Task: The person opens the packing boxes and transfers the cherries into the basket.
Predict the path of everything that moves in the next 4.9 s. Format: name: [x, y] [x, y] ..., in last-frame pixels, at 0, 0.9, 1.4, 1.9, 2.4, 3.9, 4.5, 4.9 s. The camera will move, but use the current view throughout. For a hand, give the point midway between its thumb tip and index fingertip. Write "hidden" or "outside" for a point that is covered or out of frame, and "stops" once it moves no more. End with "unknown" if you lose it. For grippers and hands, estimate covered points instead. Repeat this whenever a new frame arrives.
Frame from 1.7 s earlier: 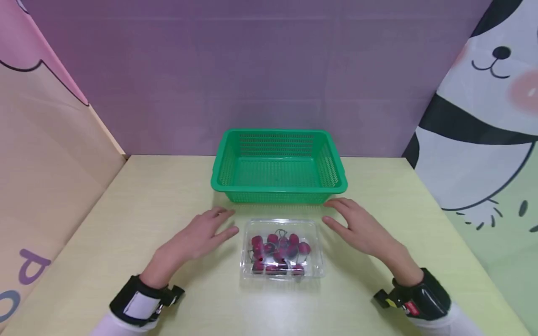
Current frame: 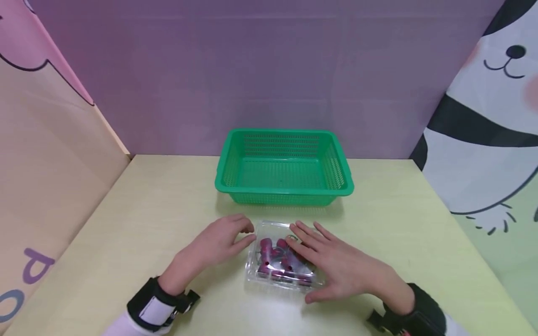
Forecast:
left hand: [256, 236] [263, 248] [267, 247] [266, 244] [263, 243] [259, 239] stops
right hand: [297, 268] [294, 259] [294, 257] [294, 256] [291, 263] [291, 261] stops

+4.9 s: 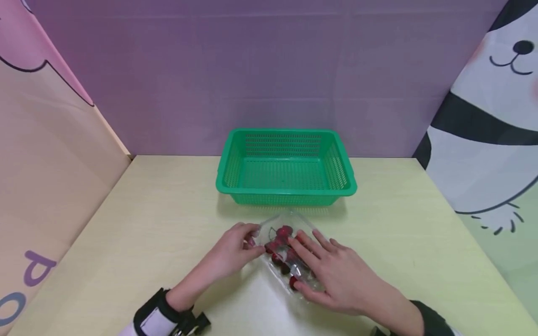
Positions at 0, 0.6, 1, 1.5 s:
right hand: [294, 260] [306, 250] [319, 241] [327, 227]

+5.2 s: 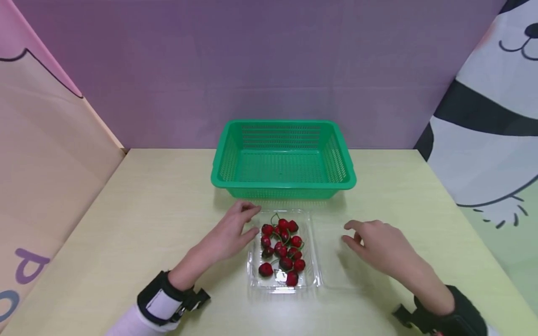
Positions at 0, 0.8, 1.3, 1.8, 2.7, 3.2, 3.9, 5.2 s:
pair of red cherries: [288, 245] [288, 245] [288, 245] [289, 246] [291, 246] [293, 243] [299, 228] [318, 182]
left hand: [261, 218] [265, 220] [267, 222] [268, 223] [268, 224] [273, 225] [280, 238] [285, 253]
right hand: [346, 235] [306, 243] [300, 251] [300, 252] [300, 240] [304, 237] [312, 223] [337, 180]

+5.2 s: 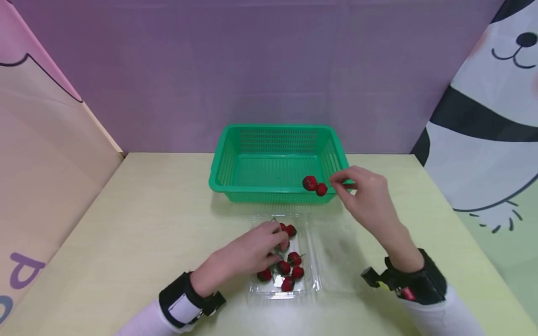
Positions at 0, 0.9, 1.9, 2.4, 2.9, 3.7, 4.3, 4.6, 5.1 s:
left hand: [282, 256] [283, 257] [288, 251] [289, 250] [287, 250] [284, 242] [282, 235] [281, 233] [279, 228]

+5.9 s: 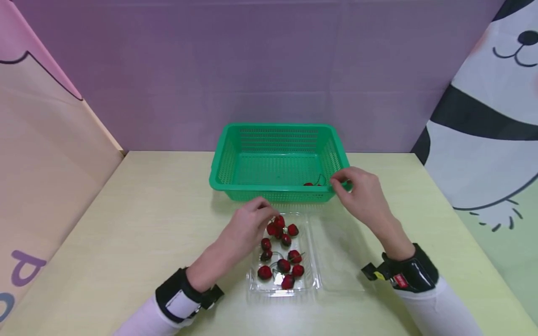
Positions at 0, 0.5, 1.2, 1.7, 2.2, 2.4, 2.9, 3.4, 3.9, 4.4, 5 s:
pair of red cherries: [276, 225] [272, 212] [268, 197] [263, 191] [260, 185] [260, 184] [257, 179] [251, 175] [245, 178] [241, 179] [251, 182]
left hand: [277, 217] [271, 202] [262, 189] [256, 180] [251, 174] [251, 173] [246, 169] [240, 166] [239, 170] [239, 172] [239, 176]
right hand: [334, 180] [329, 184] [312, 217] [306, 237] [299, 249] [298, 252] [298, 263] [301, 268] [300, 266] [301, 265] [302, 262]

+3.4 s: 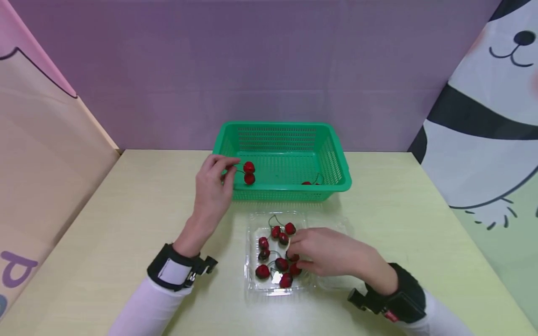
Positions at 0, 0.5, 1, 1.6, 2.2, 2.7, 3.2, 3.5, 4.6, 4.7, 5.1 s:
pair of red cherries: [287, 260] [287, 262] [289, 263] [290, 264] [287, 262] [282, 256] [281, 245] [281, 240] [294, 211] [297, 205] [302, 194]
left hand: [238, 165] [237, 169] [237, 171] [237, 175] [238, 175] [239, 175] [240, 176] [241, 177] [262, 189] [265, 193] [274, 208]
right hand: [299, 267] [298, 265] [299, 264] [300, 261] [295, 258] [294, 253] [293, 239] [293, 235] [309, 210] [311, 206] [317, 194]

